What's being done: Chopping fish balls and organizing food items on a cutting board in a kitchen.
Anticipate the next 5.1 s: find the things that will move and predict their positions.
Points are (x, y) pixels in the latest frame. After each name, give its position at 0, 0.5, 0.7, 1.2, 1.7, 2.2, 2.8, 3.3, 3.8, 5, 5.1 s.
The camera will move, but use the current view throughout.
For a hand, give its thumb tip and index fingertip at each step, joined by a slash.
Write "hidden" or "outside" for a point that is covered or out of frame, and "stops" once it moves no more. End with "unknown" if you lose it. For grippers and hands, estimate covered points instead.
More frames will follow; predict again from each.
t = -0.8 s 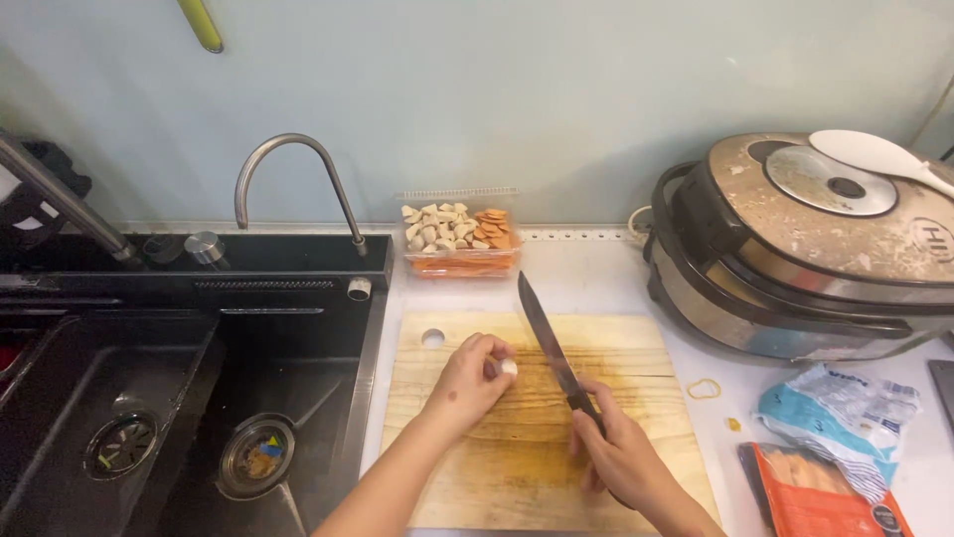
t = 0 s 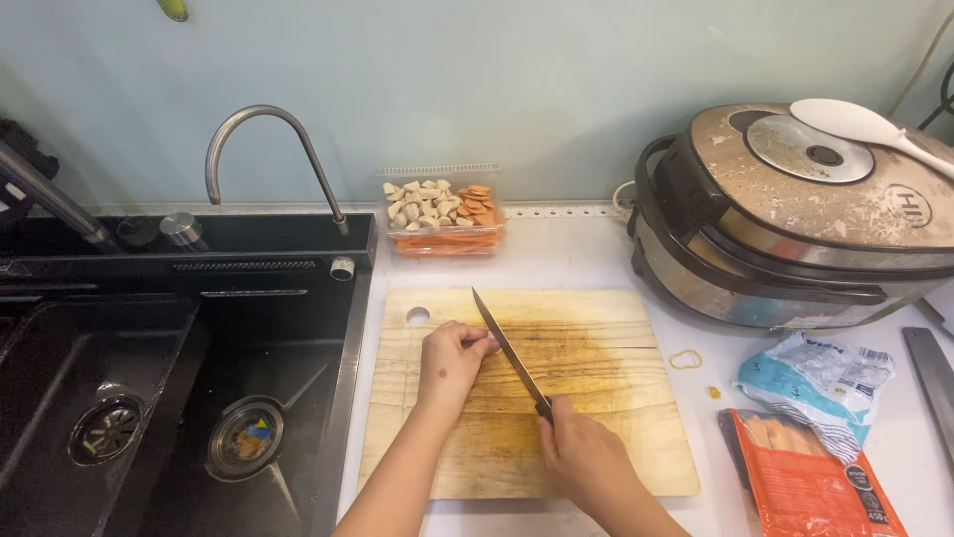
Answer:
kitchen knife with black handle: (516, 362) (506, 362) (523, 374) (504, 367) (495, 364) (551, 342) (532, 355) (523, 351) (567, 337) (520, 347) (540, 333)
left hand: (492, 343)/(485, 338) (489, 341)/(485, 338) (478, 336)/(474, 336) (471, 345)/(467, 348) (476, 349)/(468, 356) (494, 322)/(485, 326) (509, 336)/(493, 344) (507, 335)/(490, 340) (524, 352)/(524, 335) (463, 305)/(490, 303) (476, 306)/(493, 307)
right hand: (542, 421)/(559, 419) (528, 411)/(546, 417) (553, 429)/(572, 442) (530, 421)/(548, 435) (517, 413)/(535, 433) (571, 392)/(589, 413) (559, 407)/(579, 414) (552, 406)/(571, 408) (592, 390)/(603, 408) (549, 395)/(542, 411) (561, 381)/(550, 399)

